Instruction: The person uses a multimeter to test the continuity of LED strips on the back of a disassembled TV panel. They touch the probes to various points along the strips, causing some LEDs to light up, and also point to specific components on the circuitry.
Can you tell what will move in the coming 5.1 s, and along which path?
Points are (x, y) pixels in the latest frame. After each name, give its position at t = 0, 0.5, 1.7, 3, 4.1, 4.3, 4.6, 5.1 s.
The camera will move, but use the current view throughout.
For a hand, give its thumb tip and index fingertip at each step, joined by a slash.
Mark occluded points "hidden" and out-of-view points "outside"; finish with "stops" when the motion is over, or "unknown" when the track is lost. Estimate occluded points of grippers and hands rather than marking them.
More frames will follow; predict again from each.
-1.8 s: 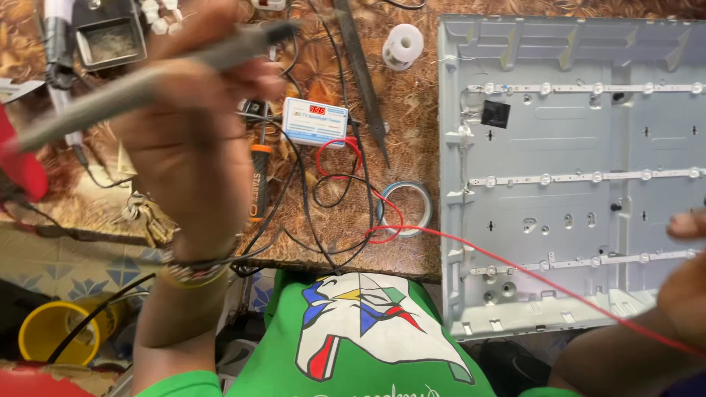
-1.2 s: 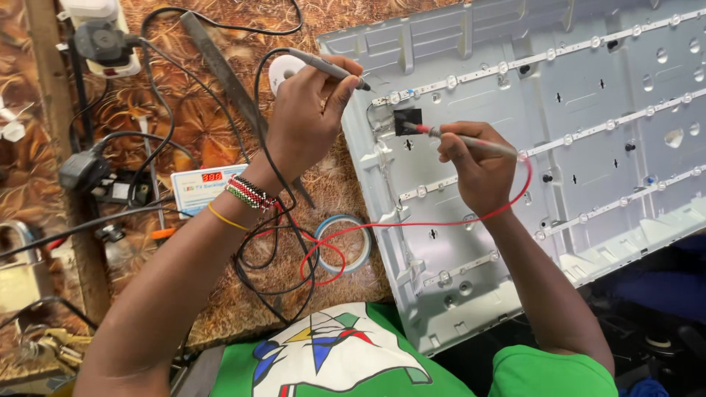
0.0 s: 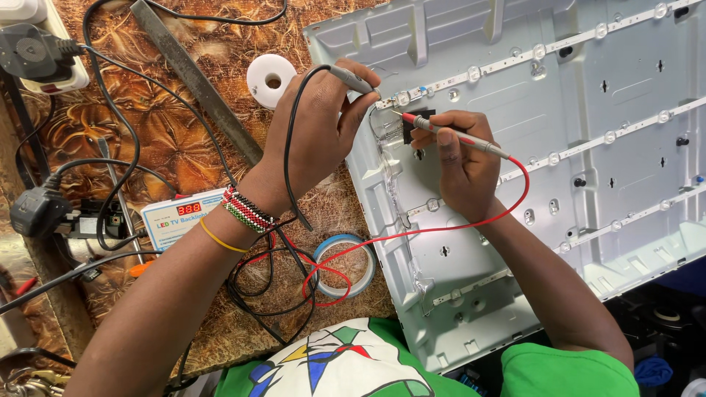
grey and red test probe with red lead: (453, 136) (453, 135) (446, 138) (434, 152) stops
right hand: (445, 133)/(437, 123) (446, 133)/(436, 122) (435, 136)/(428, 124) (422, 150)/(418, 135) stops

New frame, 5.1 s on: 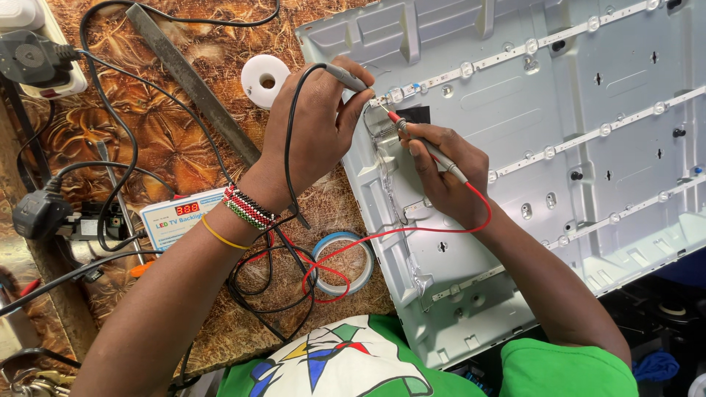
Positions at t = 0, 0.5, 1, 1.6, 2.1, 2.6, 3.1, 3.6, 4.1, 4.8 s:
grey test probe with black lead: (346, 77) (347, 77) (343, 80) (332, 77) (340, 81) (342, 87) stops
grey and red test probe with red lead: (428, 147) (429, 148) (430, 152) (451, 144) (474, 135) (472, 137) (470, 142) stops
right hand: (416, 145)/(411, 131) (417, 146)/(412, 131) (420, 146)/(412, 134) (434, 134)/(432, 128) (463, 123)/(454, 124) (459, 127)/(451, 124) (455, 132)/(449, 129) stops

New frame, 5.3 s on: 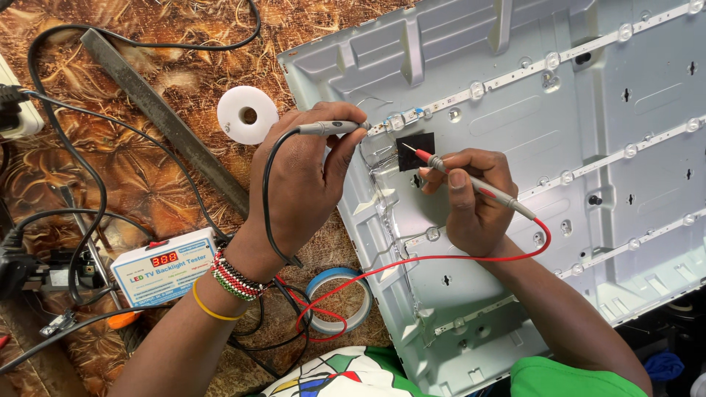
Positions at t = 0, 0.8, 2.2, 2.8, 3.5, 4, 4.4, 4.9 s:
grey test probe with black lead: (331, 128) (334, 124) (333, 120) (333, 120) (333, 118) (361, 244) (383, 247) (389, 249)
grey and red test probe with red lead: (474, 183) (474, 184) (439, 179) (439, 179) (441, 177) (511, 308) (477, 308) (470, 300)
left hand: (361, 130)/(359, 123) (361, 128)/(359, 125) (361, 126)/(358, 124) (361, 126)/(357, 124) (361, 126)/(359, 124) (402, 256)/(401, 244) (409, 260)/(405, 258) (409, 261)/(408, 253)
right hand: (459, 173)/(452, 164) (459, 174)/(452, 165) (419, 167)/(417, 157) (420, 166)/(417, 158) (423, 169)/(421, 158) (486, 278)/(499, 273) (448, 287)/(462, 283) (445, 281)/(452, 277)

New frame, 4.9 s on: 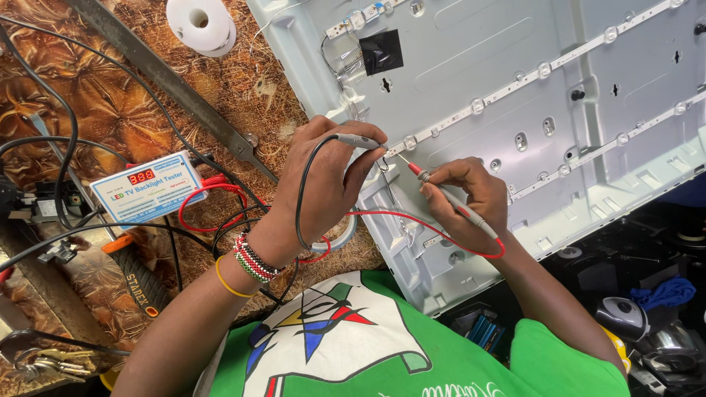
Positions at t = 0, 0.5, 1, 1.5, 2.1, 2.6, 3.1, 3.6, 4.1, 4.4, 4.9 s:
grey test probe with black lead: (360, 141) (361, 142) (361, 142) (360, 143) (360, 143) (323, 176) (294, 279) (297, 266) (317, 247) (297, 254) (272, 260)
grey and red test probe with red lead: (452, 200) (447, 200) (447, 198) (446, 198) (446, 199) (486, 203) (361, 298) (349, 298) (362, 277) (342, 277) (315, 279)
white and blue LED backlight tester: (148, 192) (148, 192) (148, 192) (148, 192) (148, 192) (148, 192) (148, 192) (148, 192) (162, 183) (136, 184) (142, 176)
left hand: (380, 150)/(380, 145) (381, 152)/(380, 147) (382, 150)/(381, 146) (380, 151)/(379, 146) (381, 151)/(380, 146) (354, 166)/(365, 152) (277, 277)/(269, 251) (192, 197)/(154, 150) (180, 192)/(164, 156) (156, 192)/(141, 170) (158, 191)/(142, 160)
right hand: (426, 185)/(433, 179) (425, 187)/(428, 182) (424, 186)/(428, 181) (423, 186)/(427, 181) (423, 187)/(428, 181) (467, 184)/(474, 176) (321, 292)/(302, 296) (308, 294)/(289, 284) (336, 260)/(302, 266) (314, 267)/(283, 274) (288, 277)/(261, 281)

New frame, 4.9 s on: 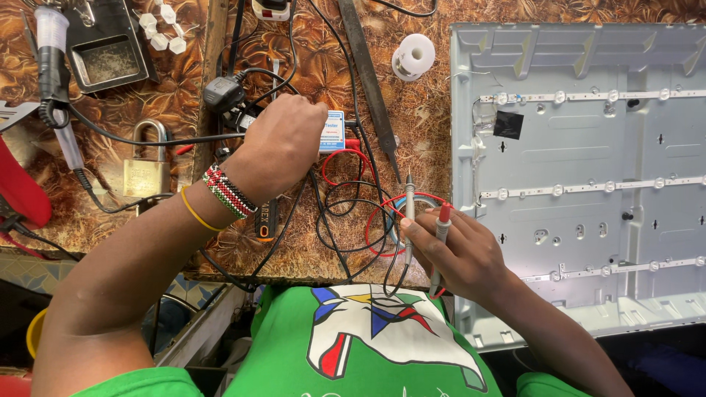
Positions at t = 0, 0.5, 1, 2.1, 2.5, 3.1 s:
grey test probe with black lead: (409, 217) (367, 183) (348, 189) (351, 184) stops
grey and red test probe with red lead: (440, 243) (361, 210) (362, 207) (367, 212) stops
left hand: (311, 146)/(313, 120) (292, 179)/(308, 155) (330, 320)/(331, 278) (365, 327)/(373, 297) (370, 311)/(379, 291) (335, 290)/(357, 282)
right hand: (415, 235)/(404, 226) (354, 201)/(353, 195) (359, 205)/(347, 187) outside (543, 148)/(541, 146) (519, 85)/(495, 77)

